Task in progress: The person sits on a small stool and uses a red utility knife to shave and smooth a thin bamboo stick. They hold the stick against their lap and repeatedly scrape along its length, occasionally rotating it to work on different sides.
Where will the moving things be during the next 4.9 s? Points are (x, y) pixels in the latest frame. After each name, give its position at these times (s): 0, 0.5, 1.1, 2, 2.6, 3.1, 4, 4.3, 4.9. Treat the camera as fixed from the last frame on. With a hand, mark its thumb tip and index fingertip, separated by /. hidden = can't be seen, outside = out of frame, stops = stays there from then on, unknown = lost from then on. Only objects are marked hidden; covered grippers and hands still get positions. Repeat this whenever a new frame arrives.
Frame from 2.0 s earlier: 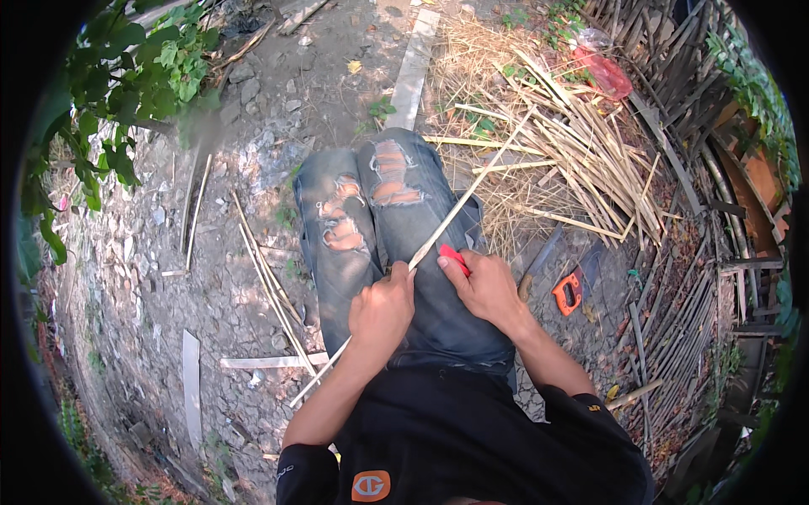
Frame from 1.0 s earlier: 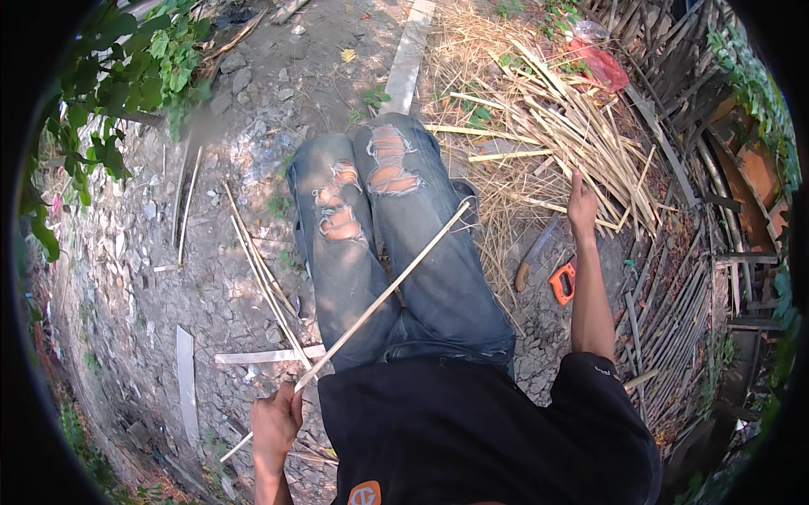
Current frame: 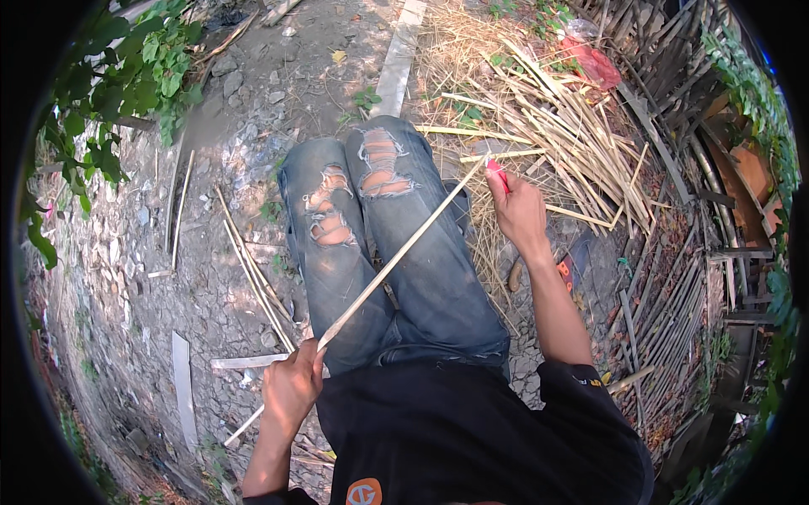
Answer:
thin bamboo stick: (359, 300) (366, 287) (344, 302) (357, 274) (349, 308) (357, 293) (358, 287) (373, 288) (351, 320)
red utility knife: (499, 177) (504, 161) (465, 180) (465, 179) (601, 122) (464, 216) (481, 181) (461, 197) (485, 176)
left hand: (322, 351)/(314, 349) (325, 345)/(320, 343) (314, 349)/(308, 347) (312, 339)/(313, 309) (298, 374)/(297, 353) (311, 352)/(307, 330) (315, 346)/(309, 326) (366, 309)/(360, 287) (343, 339)/(337, 325)
right hand: (488, 171)/(499, 188) (492, 157)/(507, 182) (453, 183)/(470, 198) (452, 180)/(475, 195) (597, 121)/(585, 153) (452, 220)/(474, 229) (453, 180)/(457, 195) (429, 206)/(443, 206) (481, 172)/(487, 196)

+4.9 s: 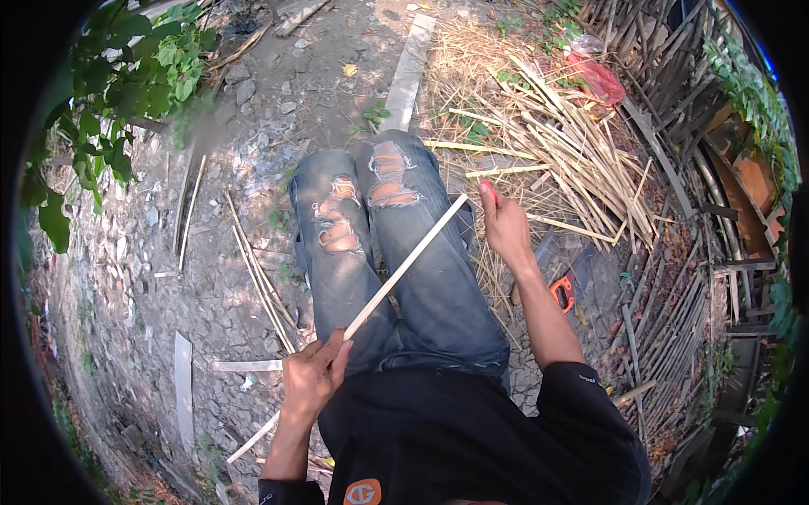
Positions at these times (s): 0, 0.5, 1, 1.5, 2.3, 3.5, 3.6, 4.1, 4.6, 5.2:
thin bamboo stick: (354, 327) (357, 306) (374, 279) (404, 269) (396, 276) (392, 276) (390, 281) (296, 177) (314, 176) (428, 234)
red utility knife: (488, 192) (499, 193) (423, 244) (479, 208) (433, 261) (434, 259) (431, 260) (571, 185) (454, 214) (552, 183)
left hand: (345, 345)/(340, 331) (347, 326)/(339, 318) (368, 300)/(357, 292) (378, 308)/(375, 291) (384, 301)/(379, 286) (376, 309)/(369, 295) (372, 314)/(366, 299) (250, 344)/(240, 328) (248, 204)/(269, 170) (339, 292)/(326, 266)
right hand: (484, 188)/(490, 211) (470, 192)/(474, 211) (387, 261)/(405, 266) (463, 207)/(464, 216) (423, 263)/(448, 270) (424, 261)/(450, 271) (423, 263)/(448, 272) (565, 185)/(562, 215) (420, 213)/(415, 182) (543, 154)/(524, 153)

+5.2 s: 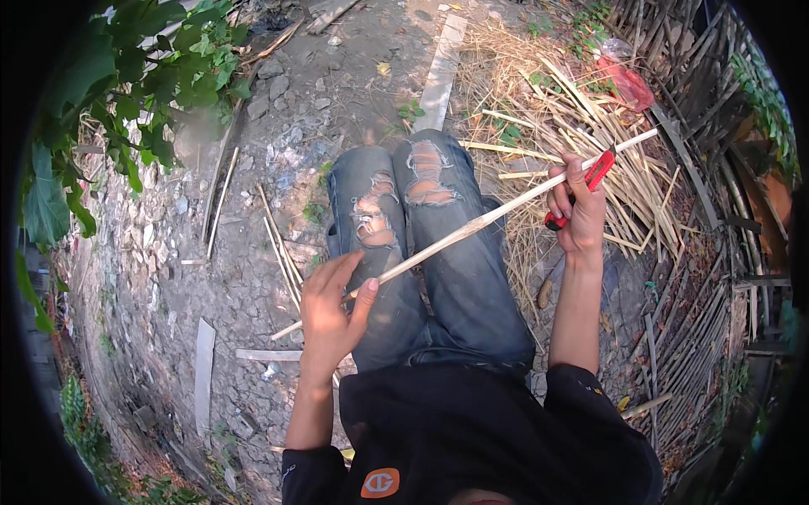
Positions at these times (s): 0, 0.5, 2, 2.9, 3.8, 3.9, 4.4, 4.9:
thin bamboo stick: (465, 231) (487, 220) (471, 183) (431, 197) (475, 177) (477, 184) (390, 162) (367, 172)
red utility knife: (585, 187) (532, 208) (477, 200) (477, 185) (536, 140) (552, 137) (587, 103) (473, 145)
left hand: (375, 284)/(364, 258) (427, 283)/(428, 270) (370, 310)/(380, 302) (355, 298)/(361, 283) (359, 305)/(359, 288) (362, 304)/(363, 289) (320, 309)/(325, 283) (223, 342)/(238, 251)
right hand: (577, 158)/(559, 156) (535, 207)/(525, 231) (459, 208)/(472, 229) (458, 185)/(436, 185) (527, 111)/(524, 123) (539, 107)/(530, 118) (558, 101)/(567, 117) (470, 98)/(447, 116)

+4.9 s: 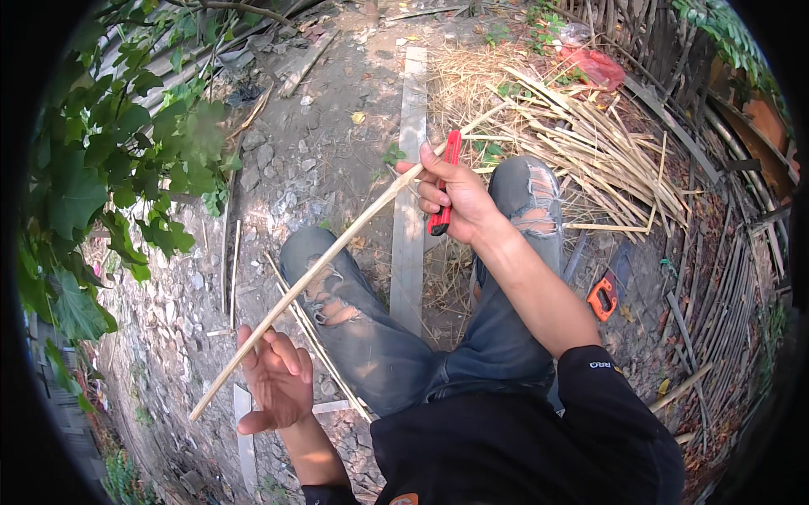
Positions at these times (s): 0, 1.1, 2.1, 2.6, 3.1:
thin bamboo stick: (348, 235) (331, 182) (327, 144) (331, 138) (326, 137)
red utility knife: (446, 182) (544, 268) hidden hidden hidden
machete with wooden handle: (574, 260) (570, 266) (376, 194) (383, 201) (446, 63)
left hand: (245, 401)/(246, 326) (313, 165)/(316, 165) (330, 144)/(334, 143) stops
right hand: (426, 142)/(410, 164) (550, 296)/(569, 292) (413, 234)/(411, 253) (428, 245)/(428, 261) (463, 170)/(430, 193)

